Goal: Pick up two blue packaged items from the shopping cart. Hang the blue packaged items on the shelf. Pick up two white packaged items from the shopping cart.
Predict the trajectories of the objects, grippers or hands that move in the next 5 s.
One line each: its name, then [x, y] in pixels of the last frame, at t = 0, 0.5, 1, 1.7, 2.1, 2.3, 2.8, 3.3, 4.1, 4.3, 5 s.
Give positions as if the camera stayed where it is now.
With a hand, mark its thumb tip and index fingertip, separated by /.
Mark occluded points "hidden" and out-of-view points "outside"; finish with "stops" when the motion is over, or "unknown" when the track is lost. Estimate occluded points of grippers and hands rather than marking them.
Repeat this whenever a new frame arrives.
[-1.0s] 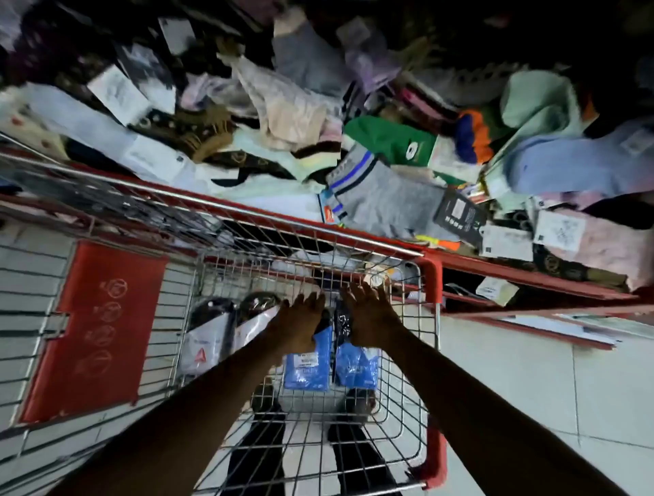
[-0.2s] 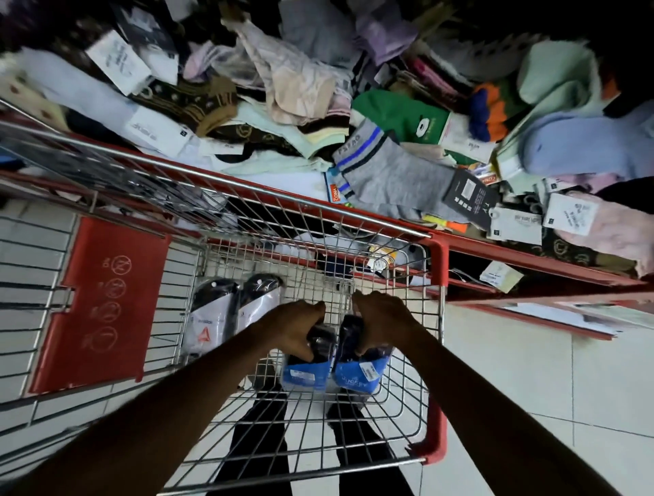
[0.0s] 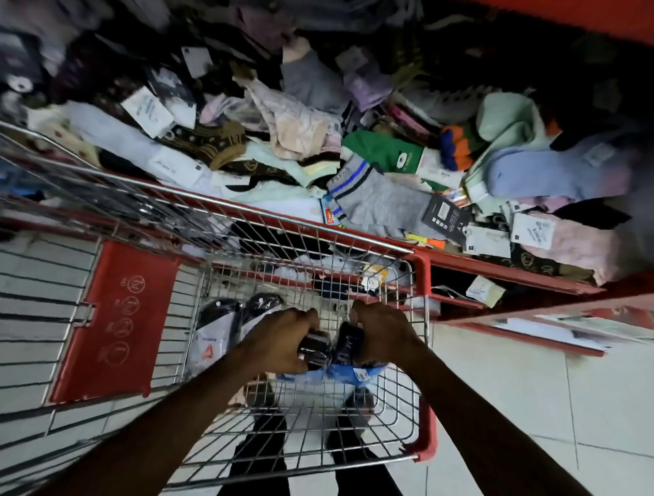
blue Jockey sock pack: [309, 359] [274, 218] hidden outside outside outside outside stops
blue Jockey sock pack: [354, 356] [420, 210] outside outside outside outside outside stops
white Reebok sock pack: [214, 337] [214, 337] [214, 337] [214, 337] [214, 337] [214, 337] [214, 337] [214, 337] [218, 342] [213, 350] [174, 280]
white Reebok sock pack: [261, 315] [261, 315] [261, 315] [261, 315] [261, 315] [261, 315] [261, 315] [261, 315] [263, 335] [262, 342] [255, 273]
left hand: [307, 369]/[315, 329] [288, 228]/[314, 108] unknown
right hand: [348, 355]/[356, 317] [441, 209]/[439, 97] unknown

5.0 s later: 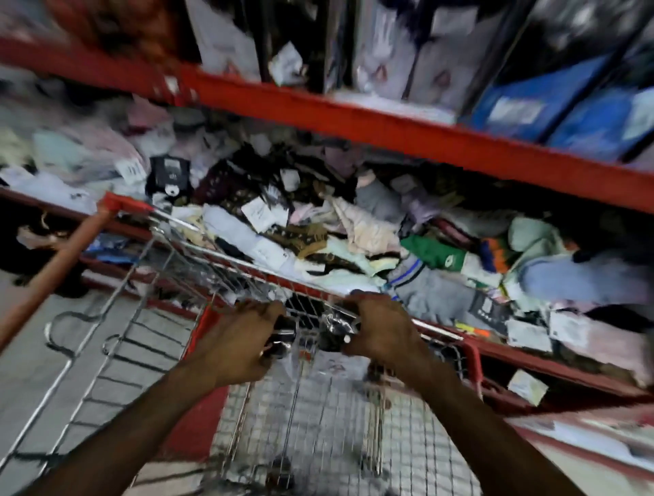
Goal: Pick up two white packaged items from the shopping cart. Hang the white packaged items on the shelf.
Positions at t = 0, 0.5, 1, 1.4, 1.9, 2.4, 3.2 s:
white Reebok sock pack: [280, 346] [357, 71] outside [386, 7] [378, 34] [380, 35] [390, 46]
white Reebok sock pack: [340, 346] [517, 87] outside [465, 33] [459, 41] [454, 49] [459, 52]
left hand: [273, 351]/[281, 315] [327, 107]/[357, 26] outside [391, 4]/outside [387, 40]/outside outside [443, 4]/outside
right hand: [339, 352]/[346, 310] [491, 120]/[503, 18] outside [460, 31]/outside [445, 38]/outside [470, 3]/outside outside

